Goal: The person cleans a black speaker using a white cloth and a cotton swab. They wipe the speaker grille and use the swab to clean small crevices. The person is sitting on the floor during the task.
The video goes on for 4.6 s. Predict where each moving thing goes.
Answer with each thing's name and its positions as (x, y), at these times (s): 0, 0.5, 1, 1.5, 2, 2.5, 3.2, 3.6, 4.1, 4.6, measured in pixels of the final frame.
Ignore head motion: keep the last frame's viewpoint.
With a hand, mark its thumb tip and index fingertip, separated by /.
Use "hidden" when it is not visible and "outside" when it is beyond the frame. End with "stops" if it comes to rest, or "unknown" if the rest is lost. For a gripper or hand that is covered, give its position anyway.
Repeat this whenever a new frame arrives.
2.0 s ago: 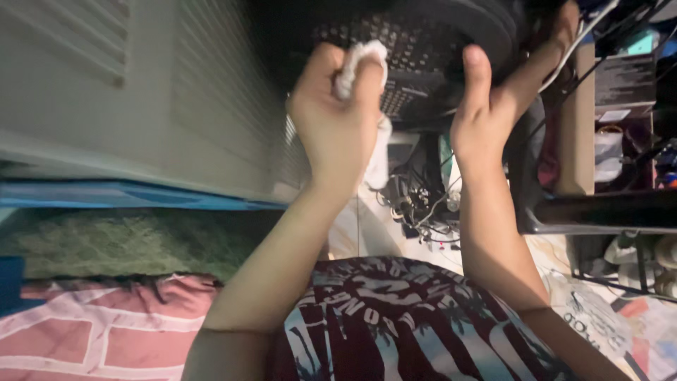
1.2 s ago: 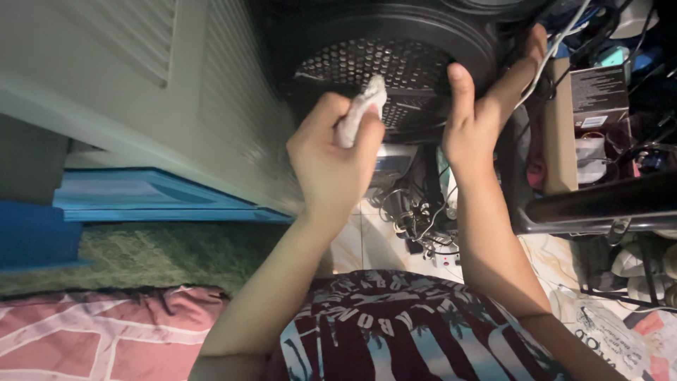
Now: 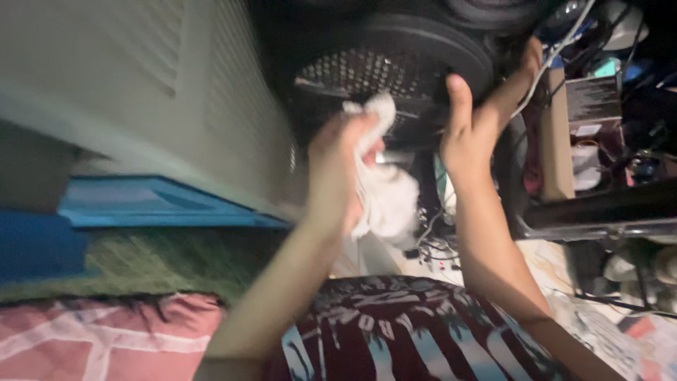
white cloth: (379, 175) (370, 111) (368, 117) (368, 130) (366, 85) (385, 93) (400, 154) (375, 110) (386, 97) (366, 131)
left hand: (368, 116)/(373, 115) (381, 111)/(365, 115) (376, 88)/(364, 102) (373, 85)/(381, 90) (379, 82)/(360, 87) (397, 96)/(376, 101) (388, 73)/(394, 74) (387, 106)/(372, 123) (396, 97)/(379, 103) (353, 71)/(353, 86)
right hand: (454, 74)/(530, 50) (466, 83)/(544, 57) (458, 79)/(538, 50) (489, 58)/(566, 37) (476, 78)/(550, 56) (485, 79)/(565, 57) (475, 75)/(552, 48) (476, 75)/(558, 49) (461, 80)/(544, 49) (434, 74)/(512, 41)

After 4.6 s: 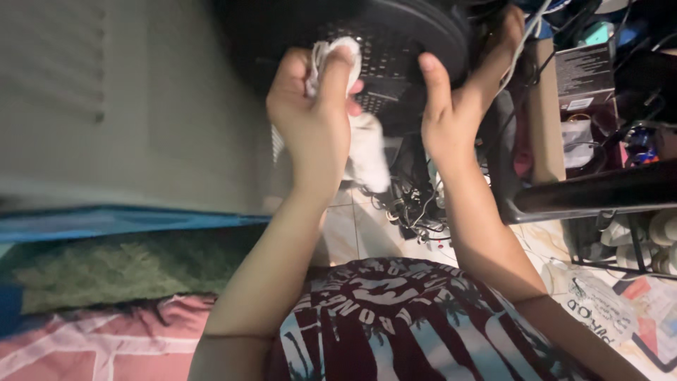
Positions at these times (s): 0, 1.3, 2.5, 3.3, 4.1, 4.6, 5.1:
white cloth: (358, 122) (339, 74) (330, 103) (350, 106) (344, 138) (352, 130) (371, 141)
left hand: (343, 57)/(344, 74) (348, 77)/(331, 70) (335, 91)/(336, 92) (337, 72)/(339, 52) (351, 81)/(344, 101) (355, 106)/(347, 88) (363, 125)/(357, 109)
right hand: (428, 62)/(508, 27) (431, 64)/(514, 34) (420, 95)/(498, 57) (385, 105)/(379, 82) (383, 124)/(407, 86) (385, 121)/(392, 115) (412, 101)/(408, 93)

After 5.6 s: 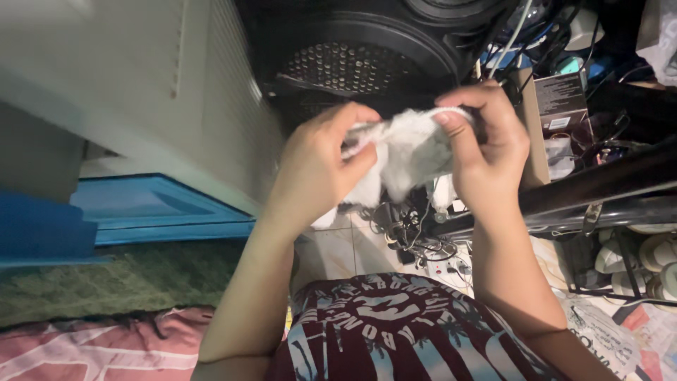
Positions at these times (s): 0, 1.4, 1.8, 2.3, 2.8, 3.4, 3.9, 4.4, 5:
white cloth: (394, 157) (374, 167) (363, 158) (359, 124) (405, 152) (408, 123) (391, 149) (350, 108) (364, 103)
cotton swab: hidden hidden (418, 132) (391, 151) hidden hidden hidden hidden hidden
left hand: (378, 147)/(372, 121) (362, 155)/(374, 134) (364, 149)/(374, 126) (347, 86)/(354, 112) (391, 192)/(394, 177) (412, 133)/(426, 113) (372, 122)/(401, 131) (354, 125)/(341, 110) (372, 106)/(349, 97)
right hand: (441, 115)/(447, 114) (414, 116)/(424, 101) (407, 139)/(407, 123) (419, 162)/(425, 104) (455, 137)/(449, 126) (411, 151)/(423, 144) (396, 158)/(399, 138) (478, 108)/(506, 88) (460, 89)/(527, 57)

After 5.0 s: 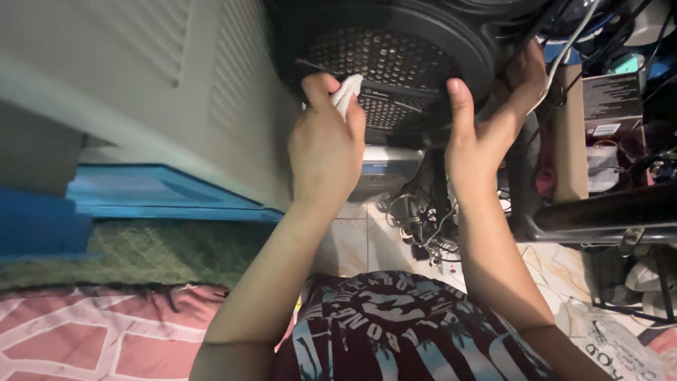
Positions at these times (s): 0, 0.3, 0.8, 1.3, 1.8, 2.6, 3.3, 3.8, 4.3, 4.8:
white cloth: (346, 96) (339, 95) (336, 91) (366, 132) (362, 185) (342, 82) (343, 150) (343, 81) (390, 148) (345, 118)
left hand: (354, 100)/(330, 88) (346, 98)/(323, 90) (346, 93)/(321, 88) (343, 75)/(331, 80) (330, 103)/(338, 106) (352, 80)/(327, 77) (330, 91)/(323, 95) (355, 79)/(328, 77) (344, 60)/(350, 70) (343, 93)/(325, 93)
right hand: (452, 85)/(529, 52) (446, 83)/(522, 51) (443, 83)/(518, 53) (447, 89)/(524, 60) (453, 89)/(531, 63) (455, 94)/(529, 68) (450, 85)/(523, 58) (453, 86)/(528, 59) (454, 82)/(532, 52) (454, 83)/(531, 52)

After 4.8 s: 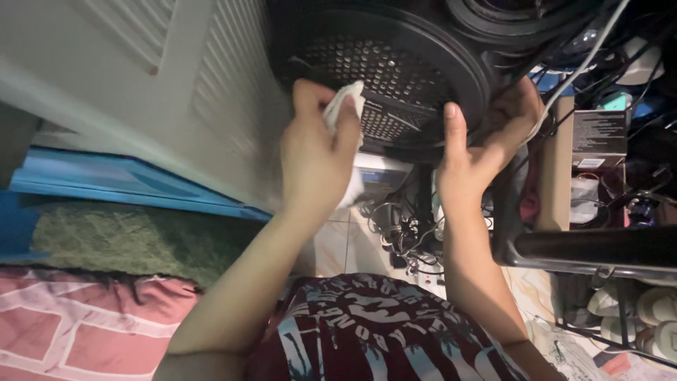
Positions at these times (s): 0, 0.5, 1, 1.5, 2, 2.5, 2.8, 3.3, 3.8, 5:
white cloth: (350, 127) (360, 85) (386, 182) (358, 90) (367, 71) (378, 189) (365, 74) (383, 137) (356, 141) (378, 177)
left hand: (351, 103)/(333, 101) (371, 80)/(347, 75) (359, 78)/(368, 93) (370, 87)/(346, 84) (382, 68)/(355, 63) (344, 72)/(353, 83) (377, 80)/(349, 62) (377, 69)/(371, 75) (364, 103)/(350, 97) (366, 80)/(378, 84)
right hand: (450, 107)/(518, 86) (451, 104)/(522, 82) (455, 100)/(529, 81) (459, 94)/(533, 79) (455, 94)/(532, 75) (442, 92)/(517, 74) (456, 92)/(529, 74) (440, 113)/(504, 95) (451, 92)/(517, 84) (451, 94)/(523, 77)

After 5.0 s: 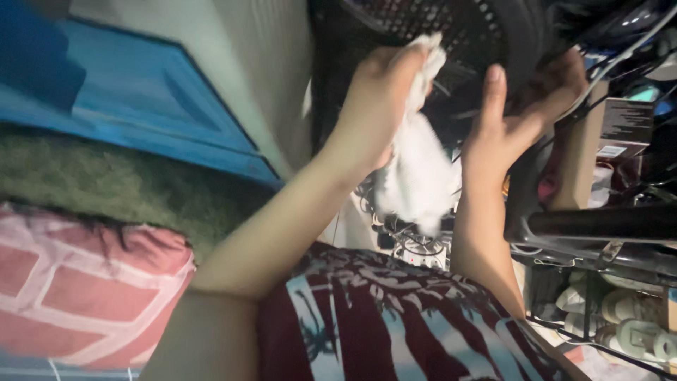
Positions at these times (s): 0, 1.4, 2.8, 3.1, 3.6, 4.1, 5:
white cloth: (417, 148) (407, 144) (410, 137) (424, 34) (432, 35) (440, 139) (450, 23)
left hand: (420, 44)/(425, 53) (416, 48)/(410, 57) (417, 44)/(407, 55) (444, 22)/(410, 14) (448, 27)/(418, 20) (431, 24)/(434, 39) (466, 21)/(435, 10)
right hand: (496, 69)/(571, 54) (494, 78)/(567, 60) (491, 78)/(559, 58) (492, 77)/(561, 57) (487, 83)/(563, 61) (487, 85)/(566, 66) (488, 84)/(561, 66)

